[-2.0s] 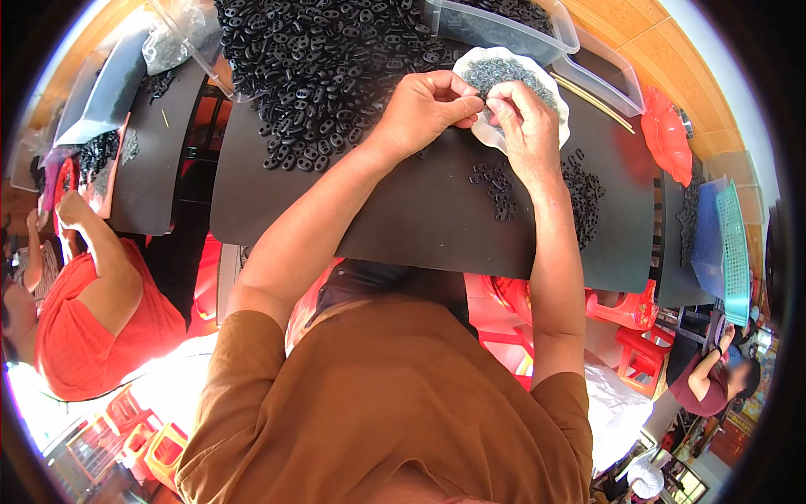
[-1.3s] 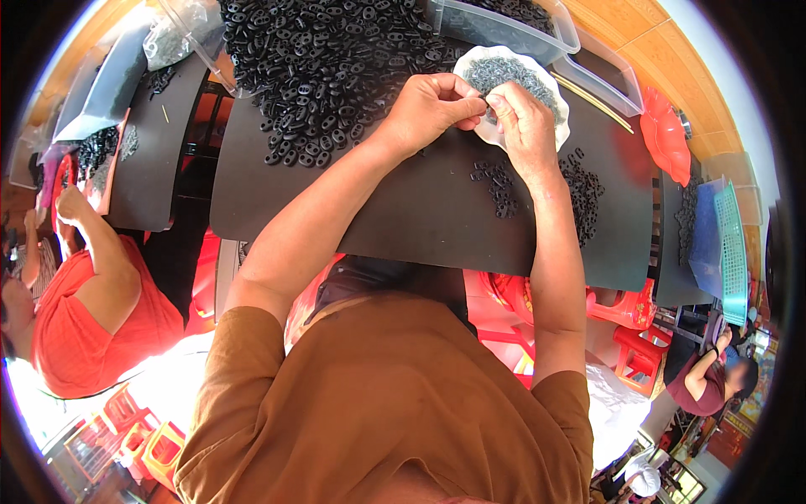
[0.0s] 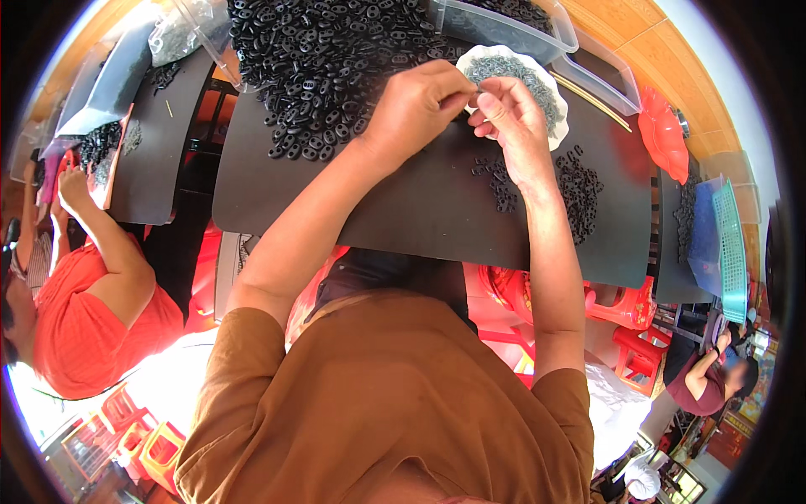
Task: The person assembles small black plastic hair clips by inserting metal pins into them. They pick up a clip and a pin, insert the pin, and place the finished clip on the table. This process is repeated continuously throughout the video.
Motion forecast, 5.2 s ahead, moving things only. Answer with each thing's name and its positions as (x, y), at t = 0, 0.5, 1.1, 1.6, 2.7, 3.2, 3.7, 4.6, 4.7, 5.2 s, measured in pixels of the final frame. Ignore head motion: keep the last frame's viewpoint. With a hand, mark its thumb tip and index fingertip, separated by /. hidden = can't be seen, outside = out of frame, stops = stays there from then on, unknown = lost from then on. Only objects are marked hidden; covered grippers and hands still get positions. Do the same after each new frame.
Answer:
small black plastic clip insert: (479, 91) (463, 117) (444, 149) (456, 127) (485, 112) (467, 123) (448, 133) (446, 135) stops
black oval plastic clip shell: hidden (425, 137) (437, 144) (451, 129) hidden hidden hidden hidden hidden hidden
black oval plastic clip shell: hidden hidden hidden hidden hidden hidden (437, 109) (442, 126) stops
left hand: (465, 95)/(471, 87) (424, 148)/(431, 128) (431, 154)/(441, 141) (445, 129)/(451, 128) (421, 105)/(431, 93) (411, 112)/(420, 106) (429, 115)/(435, 103) (434, 127)/(442, 117) (435, 127)/(441, 116) (434, 132)/(442, 123)
right hand: (485, 94)/(480, 93) (459, 130)/(462, 126) (447, 158)/(448, 140) (460, 131)/(464, 124) (487, 115)/(492, 111) (468, 128)/(471, 123) (449, 142)/(453, 136) stops

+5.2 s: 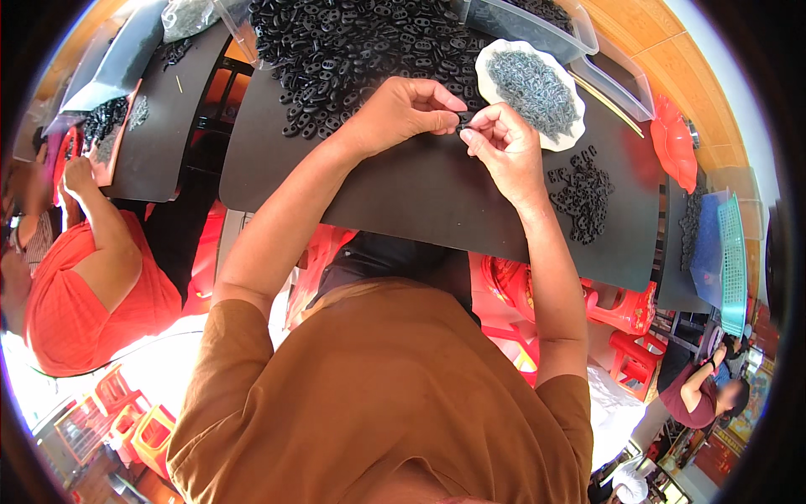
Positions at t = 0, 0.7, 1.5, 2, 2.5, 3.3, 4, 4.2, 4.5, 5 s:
black oval plastic clip shell: (463, 118) (456, 134) (454, 137) (454, 137) (454, 140) (452, 141) (452, 141) (455, 131) hidden hidden
left hand: (454, 121)/(463, 112) (444, 132)/(450, 128) (442, 137)/(449, 129) (441, 136)/(447, 129) (443, 141)/(446, 135) (442, 143)/(444, 136) (443, 139)/(447, 132) (444, 131)/(447, 126) (442, 125)/(444, 120) (446, 115)/(449, 111)
right hand: (463, 132)/(472, 126) (456, 145)/(464, 129) (459, 147)/(465, 134) (458, 148)/(466, 134) (457, 148)/(464, 140) (456, 148)/(463, 145) (458, 146)/(464, 142) (462, 137)/(470, 133) (529, 38)/(533, 34) (512, 146)/(513, 138)

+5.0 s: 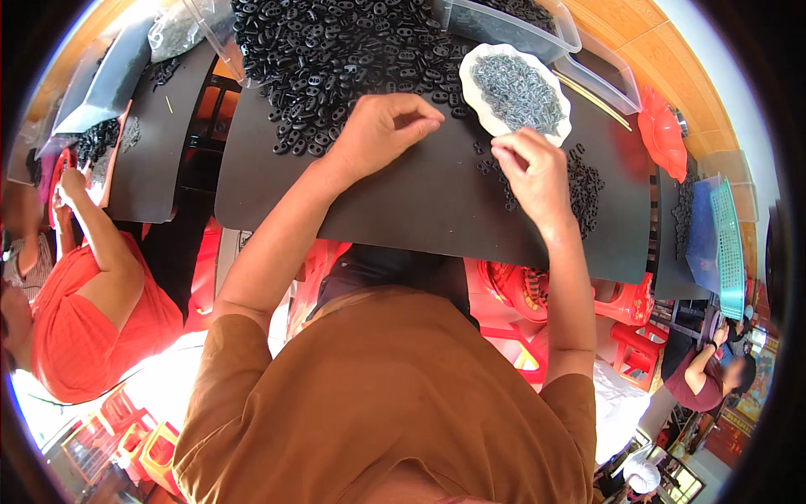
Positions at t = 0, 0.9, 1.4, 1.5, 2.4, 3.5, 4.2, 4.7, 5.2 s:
small black plastic clip insert: hidden hidden (514, 119) (501, 115) hidden (482, 105) (482, 112) (484, 115) (484, 121)
left hand: (432, 124)/(435, 120) (507, 123)/(508, 118) (504, 121)/(508, 120) (494, 114)/(498, 112) (464, 89)/(469, 80) (475, 110)/(474, 99) (473, 115)/(476, 103) (475, 118)/(476, 106) (477, 129)/(478, 112)
right hand: (499, 150)/(499, 142) (483, 183)/(490, 176) (514, 125)/(521, 124) (500, 122)/(504, 118) (518, 118)/(517, 118) (493, 112)/(494, 109) (490, 115)/(492, 111) (491, 117)/(493, 108) (492, 125)/(495, 119)

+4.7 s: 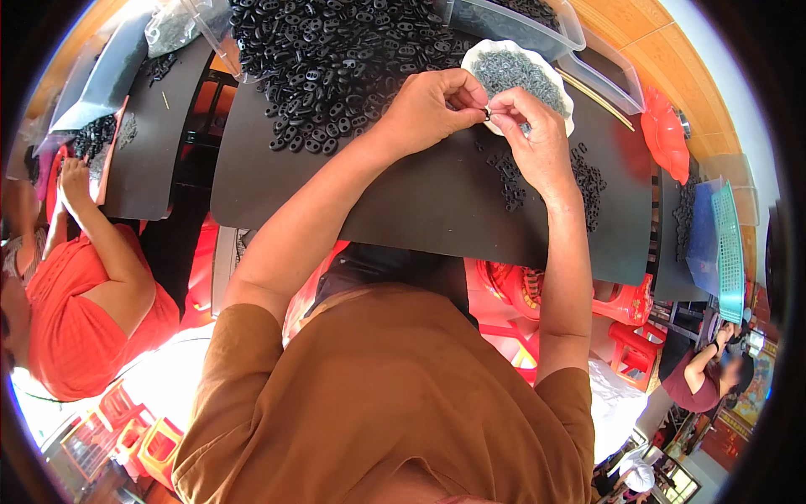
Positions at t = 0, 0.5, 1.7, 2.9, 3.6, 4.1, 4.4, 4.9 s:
small black plastic clip insert: (486, 112) (486, 118) (493, 105) (457, 147) (454, 136) (452, 139) hidden hidden
black oval plastic clip shell: hidden hidden hidden (444, 123) (452, 125) (455, 131) (454, 136) (456, 144)
left hand: (478, 115)/(479, 103) (479, 127)/(480, 109) (485, 111)/(483, 103) (439, 126)/(445, 115) (443, 126)/(448, 117) (445, 133)/(452, 126) (444, 136)/(450, 132) (444, 142)/(451, 137)
right hand: (493, 115)/(496, 105) (494, 122)/(498, 117) (492, 113)/(494, 111) (461, 150)/(467, 143) (453, 140)/(466, 130) (450, 144)/(466, 130) (451, 145)/(465, 131) (456, 154)/(462, 141)

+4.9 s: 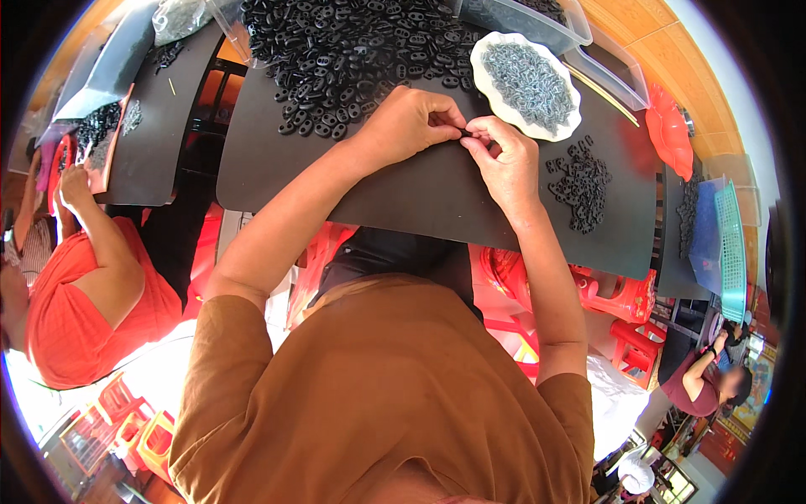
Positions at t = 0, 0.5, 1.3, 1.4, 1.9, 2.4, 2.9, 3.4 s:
left hand: (453, 131)/(460, 126) (454, 132)/(458, 126) (454, 144)/(456, 137) (453, 145)/(456, 139) (451, 144)/(454, 138) (453, 124)/(460, 118) (459, 133)/(472, 119) (503, 98)/(513, 92)
right hand: (464, 143)/(471, 129) (466, 143)/(472, 131) (467, 149)/(472, 146) (467, 150)/(473, 146) (466, 151)/(472, 150) (524, 72)/(525, 69) (517, 112)/(521, 111) (495, 146)/(488, 131)

